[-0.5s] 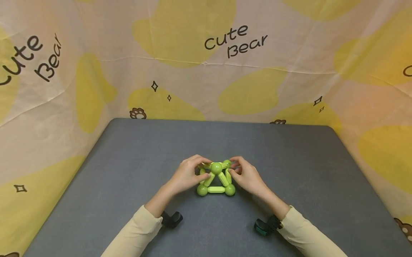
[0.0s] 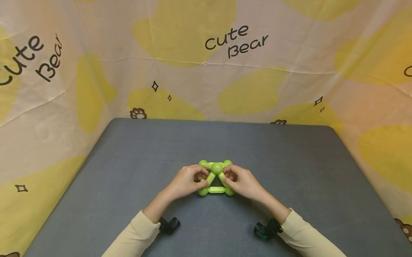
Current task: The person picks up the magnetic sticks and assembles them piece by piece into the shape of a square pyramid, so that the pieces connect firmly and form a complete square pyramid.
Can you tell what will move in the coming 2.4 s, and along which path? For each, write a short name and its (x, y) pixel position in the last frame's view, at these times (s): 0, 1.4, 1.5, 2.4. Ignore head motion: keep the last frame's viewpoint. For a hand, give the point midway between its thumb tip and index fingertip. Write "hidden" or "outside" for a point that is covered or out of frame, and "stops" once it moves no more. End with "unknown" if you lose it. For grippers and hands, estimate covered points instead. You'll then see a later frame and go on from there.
green magnetic stick pyramid: (216, 178) (217, 176) (219, 176) (222, 162)
left hand: (206, 180) (201, 173) (202, 172) (207, 161)
right hand: (220, 177) (231, 170) (231, 169) (234, 157)

